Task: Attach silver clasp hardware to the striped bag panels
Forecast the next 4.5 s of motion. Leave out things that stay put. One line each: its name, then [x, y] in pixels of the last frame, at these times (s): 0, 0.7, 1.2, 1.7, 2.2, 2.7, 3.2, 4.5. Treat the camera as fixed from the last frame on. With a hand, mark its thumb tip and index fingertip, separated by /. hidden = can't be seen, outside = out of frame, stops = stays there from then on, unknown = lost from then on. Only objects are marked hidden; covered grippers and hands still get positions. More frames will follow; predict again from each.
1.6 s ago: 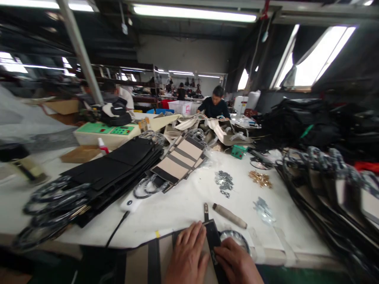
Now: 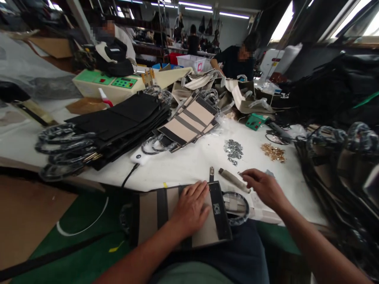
striped beige and black bag panel: [179, 216] [181, 216] [181, 216] [184, 217] [184, 217] [182, 221] [184, 221] [187, 225]
tape-wrapped hand tool: [234, 181] [234, 181] [234, 181] [233, 170] [234, 180] [225, 181] [231, 180] hidden
small silver backing plate: [239, 174] [212, 188] [214, 189] [215, 189] [214, 188] [213, 187] [212, 186] hidden
left hand: [209, 207]/[211, 187] [210, 208]/[211, 187] [212, 191]/[214, 189] [211, 188]/[213, 191] [212, 189]/[213, 189] [208, 189]/[210, 184] [209, 189]/[205, 189] [209, 191]/[203, 188]
right hand: [245, 175]/[243, 176] [216, 187]/[214, 191] [219, 189]/[215, 192] [230, 172]/[229, 166] [239, 164]/[242, 177] [216, 177]/[220, 189] [224, 171]/[227, 185] unknown

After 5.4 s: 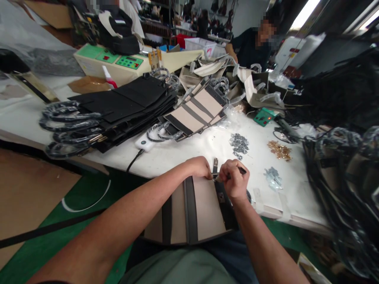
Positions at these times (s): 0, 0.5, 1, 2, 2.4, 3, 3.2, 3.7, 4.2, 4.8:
striped beige and black bag panel: [188, 210] [190, 208] [188, 208] [187, 208] [187, 211] [197, 209] [195, 205] [191, 200] stops
tape-wrapped hand tool: [233, 172] [240, 173] [223, 172] [246, 169] stops
small silver backing plate: hidden [217, 180] [216, 175] [213, 159] [212, 176] [217, 183] [217, 178] [214, 178] stops
left hand: [212, 180]/[209, 178] [212, 180]/[210, 178] [214, 172]/[208, 173] [209, 163]/[200, 161] [210, 178]/[204, 173] [222, 180]/[223, 171] [218, 175]/[219, 169] [217, 218]/[221, 198] [217, 227]/[220, 197] [220, 251]/[222, 203]
right hand: [231, 162]/[233, 174] [236, 163]/[235, 175] [220, 165]/[221, 180] [260, 213]/[237, 199] [228, 221]/[218, 218] [230, 221]/[223, 230] [229, 214]/[220, 215] [226, 211]/[220, 209] stops

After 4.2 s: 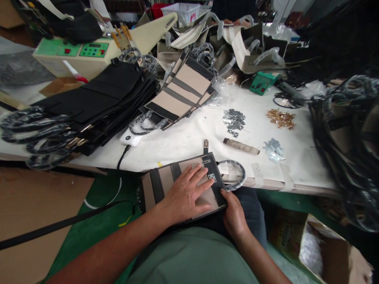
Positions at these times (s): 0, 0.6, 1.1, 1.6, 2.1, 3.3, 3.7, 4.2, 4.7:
tape-wrapped hand tool: [242, 147] [242, 147] [242, 147] [242, 147] [242, 147] [255, 139] [230, 171] [227, 173] [232, 172]
left hand: [212, 209]/[213, 180] [215, 230]/[216, 185] [213, 223]/[217, 186] [214, 223]/[217, 184] [214, 222]/[215, 183] [213, 217]/[215, 184] [214, 216]/[215, 183] [216, 215]/[215, 183] [212, 218]/[209, 185]
right hand: [222, 192]/[217, 191] [223, 192]/[220, 190] [222, 192]/[219, 190] [222, 191]/[217, 192] [222, 191]/[218, 193] [253, 136]/[254, 127] [243, 150]/[244, 165] [218, 161]/[225, 175] [222, 161]/[230, 178]

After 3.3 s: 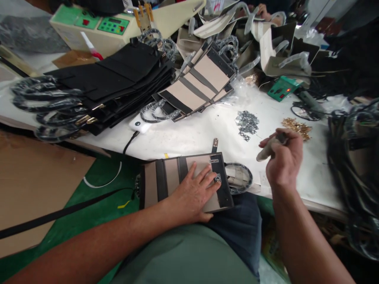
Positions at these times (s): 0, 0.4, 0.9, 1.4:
tape-wrapped hand tool: [272, 146] [240, 174] [238, 176] [246, 176]
right hand: [271, 143]/[274, 133] [261, 156]/[257, 171] [233, 163]/[237, 179] [240, 163]/[243, 182]

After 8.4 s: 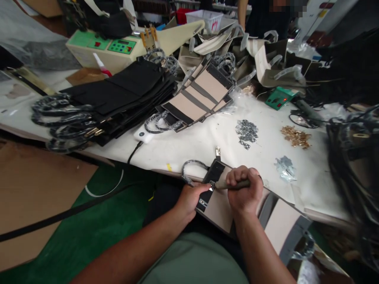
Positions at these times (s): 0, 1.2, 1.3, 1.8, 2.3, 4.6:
striped beige and black bag panel: [252, 211] [246, 208] [246, 207] [246, 210] [247, 213] [231, 184]
tape-wrapped hand tool: [234, 185] [212, 178] [217, 176] [235, 183] [251, 171] [252, 134]
left hand: [213, 185]/[210, 189] [212, 186]/[208, 185] [211, 187]/[207, 187] [211, 188]/[207, 192] [211, 188]/[210, 191] [211, 179]/[216, 166]
right hand: [250, 171]/[247, 181] [197, 177]/[205, 189] [203, 173]/[209, 187] [221, 179]/[223, 192] [237, 169]/[239, 177] [221, 178]/[217, 170]

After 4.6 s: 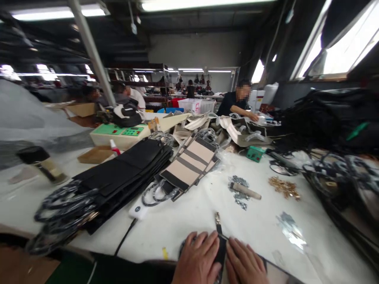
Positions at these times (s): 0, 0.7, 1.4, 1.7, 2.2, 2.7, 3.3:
striped beige and black bag panel: [243, 268] outside outside outside outside outside outside
small silver backing plate: hidden hidden [293, 233] [259, 225] [263, 217] [221, 246] [221, 243]
right hand: [229, 259]/[222, 246] [230, 258]/[226, 248] [297, 235]/[297, 237] [265, 228]/[265, 230] [265, 223]/[266, 225] [222, 246]/[224, 252] [223, 246]/[225, 253]

